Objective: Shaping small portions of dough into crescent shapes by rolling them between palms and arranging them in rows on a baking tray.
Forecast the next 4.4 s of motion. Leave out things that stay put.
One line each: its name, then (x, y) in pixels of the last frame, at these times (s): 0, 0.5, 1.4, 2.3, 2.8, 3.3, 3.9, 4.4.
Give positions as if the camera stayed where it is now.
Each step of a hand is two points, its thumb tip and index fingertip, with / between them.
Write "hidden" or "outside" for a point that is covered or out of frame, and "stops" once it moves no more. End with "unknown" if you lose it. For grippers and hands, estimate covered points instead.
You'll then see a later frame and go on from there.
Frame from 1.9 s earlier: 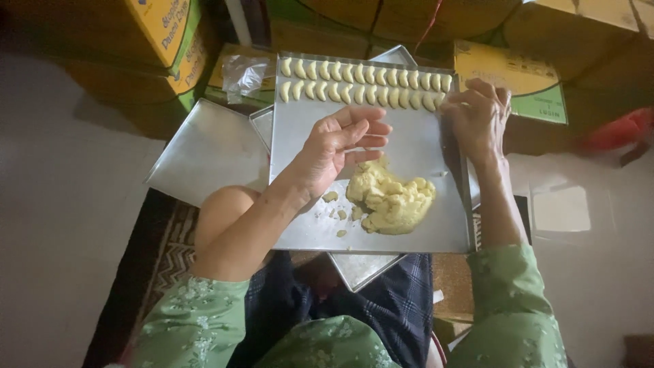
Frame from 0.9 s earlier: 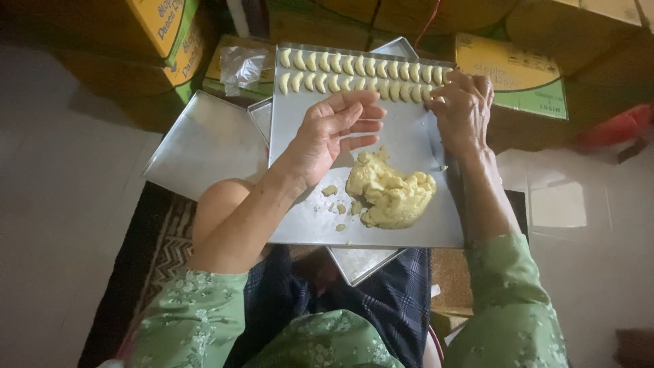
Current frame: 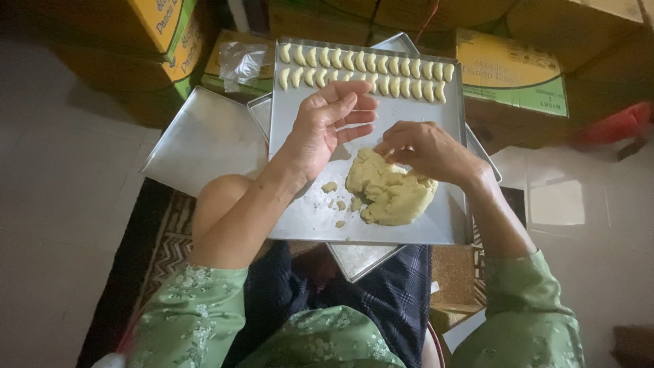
small crescent dough piece: hidden (377, 149) (373, 152) (387, 136) (396, 137) stops
left hand: (354, 96)/(364, 86) (355, 96)/(365, 86) (358, 102)/(369, 92) (387, 128)/(388, 123) (391, 133)/(395, 132) (389, 134)/(401, 132) (393, 135)/(398, 146) (394, 128)/(406, 149)
right hand: (389, 161)/(380, 157) (386, 153)/(384, 147) (379, 156)/(372, 158) (389, 140)/(389, 128) (387, 142)/(393, 122) (385, 151)/(397, 128) (389, 148)/(397, 132) (391, 147)/(398, 129)

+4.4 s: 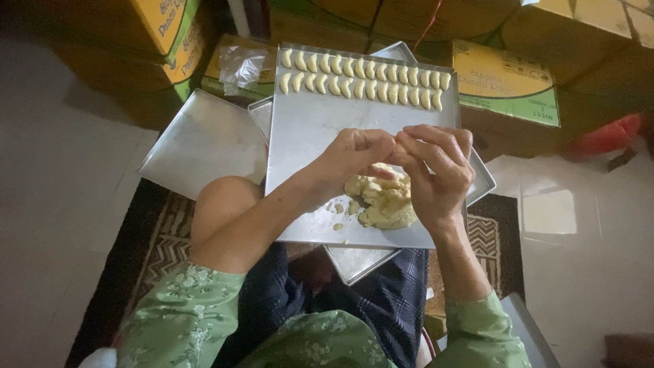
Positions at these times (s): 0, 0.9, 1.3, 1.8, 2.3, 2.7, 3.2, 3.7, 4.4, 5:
small crescent dough piece: (396, 146) (401, 149) (400, 154) hidden hidden hidden hidden hidden (345, 155) (395, 138)
left hand: (395, 137)/(406, 156) (394, 141)/(397, 162) (397, 140)/(398, 164) (396, 132)/(404, 154) (385, 115)/(416, 128) (317, 88)/(373, 89) (324, 93)/(380, 96) (305, 81)/(374, 76) (319, 88)/(379, 86) (386, 122)/(396, 139)
right hand: (391, 154)/(398, 137) (386, 158)/(398, 133) (386, 160)/(397, 135) (387, 150)/(394, 138) (391, 153)/(397, 142) (332, 215)/(336, 151) (341, 203)/(346, 134) (333, 234)/(331, 156) (355, 184)/(355, 136) (397, 146)/(400, 132)

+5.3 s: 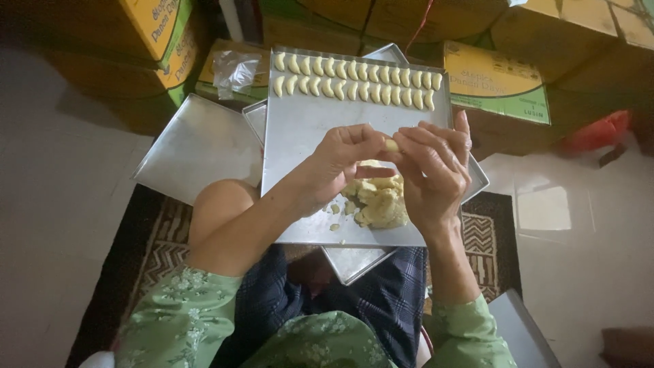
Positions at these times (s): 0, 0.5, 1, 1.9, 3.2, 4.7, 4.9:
small crescent dough piece: (390, 145) (391, 146) (391, 146) hidden (340, 158) (386, 144) (392, 142)
left hand: (384, 133)/(382, 151) (387, 131)/(392, 144) (385, 125)/(397, 144) (387, 141)/(385, 156) (324, 98)/(379, 103) (371, 127)/(385, 136) (380, 136)/(389, 137)
right hand: (387, 153)/(393, 138) (386, 149)/(388, 134) (383, 155)/(390, 131) (379, 159)/(389, 135) (340, 208)/(343, 145) (384, 150)/(392, 136) (390, 145)/(397, 135)

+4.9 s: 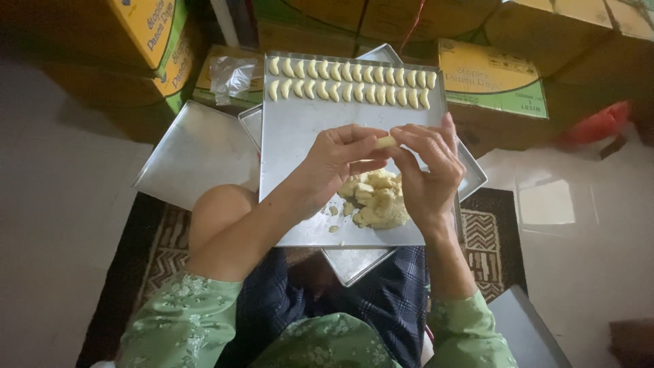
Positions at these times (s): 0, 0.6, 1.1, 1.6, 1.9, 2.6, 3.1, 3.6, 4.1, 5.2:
small crescent dough piece: (385, 142) (427, 120) (452, 105) (433, 103) (436, 101) stops
small crescent dough piece: hidden hidden hidden hidden hidden hidden (368, 189) (367, 193) (353, 183) (358, 186)
left hand: (375, 136)/(384, 137) (374, 135)/(383, 119) (352, 130)/(364, 116) (342, 121)/(354, 110) (340, 122)/(353, 111) (354, 138)/(359, 129) (365, 189)/(360, 177) (366, 191)/(366, 179) (349, 182)/(353, 177) (351, 179)/(361, 189)
right hand: (384, 145)/(391, 134) (436, 120)/(441, 114) (444, 108)/(440, 105) (430, 109)/(433, 102) (436, 109)/(440, 99) (359, 194)/(353, 181) (361, 203)/(365, 183) (367, 198)/(367, 192) (378, 182)/(379, 170) (357, 194)/(357, 175)

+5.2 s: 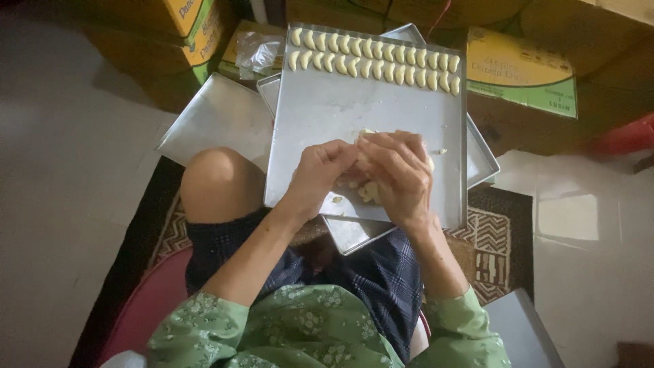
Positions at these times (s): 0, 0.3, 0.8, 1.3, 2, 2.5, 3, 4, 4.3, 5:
small crescent dough piece: (361, 156) (353, 155) (322, 167) (331, 166) (322, 165) (324, 166) (327, 166) (363, 154) (359, 155) (365, 152)
left hand: (355, 150)/(364, 162) (328, 125)/(367, 123) (290, 96)/(337, 84) (302, 107)/(360, 98) (287, 93)/(339, 77) (310, 106)/(368, 97) (297, 100)/(350, 83) (355, 144)/(364, 151) (353, 143)/(358, 148) (362, 153)/(363, 146)
right hand: (357, 162)/(359, 143) (354, 161)/(355, 144) (342, 227)/(319, 165) (342, 214)/(326, 145) (343, 227)/(322, 162) (340, 215)/(332, 145) (339, 230)/(328, 156) (368, 156)/(370, 141) (367, 156)/(362, 147) (367, 160)/(371, 146)

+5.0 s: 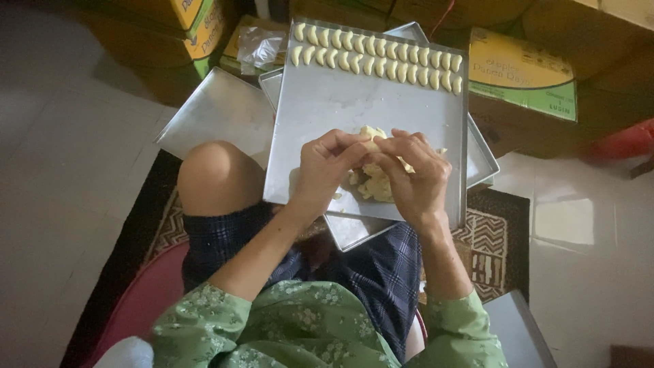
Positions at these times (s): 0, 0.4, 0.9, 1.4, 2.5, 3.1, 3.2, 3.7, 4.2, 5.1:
small crescent dough piece: (370, 146) (367, 144) (367, 143) (354, 124) (285, 65) (285, 74) stops
left hand: (366, 148)/(367, 141) (373, 154)/(372, 140) (369, 148)/(371, 144) (351, 144)/(352, 121) (330, 156)/(335, 144) (328, 151)/(334, 142) (329, 152)/(336, 142) (359, 154)/(354, 137) (359, 152)/(363, 140) (354, 146)/(358, 138)
right hand: (371, 155)/(376, 140) (379, 149)/(381, 137) (372, 150)/(377, 135) (368, 124)/(373, 115) (306, 65)/(296, 52) (354, 167)/(357, 152) (361, 154)/(359, 146) (373, 152)/(371, 142) (369, 156)/(364, 146) (362, 149)/(359, 144)

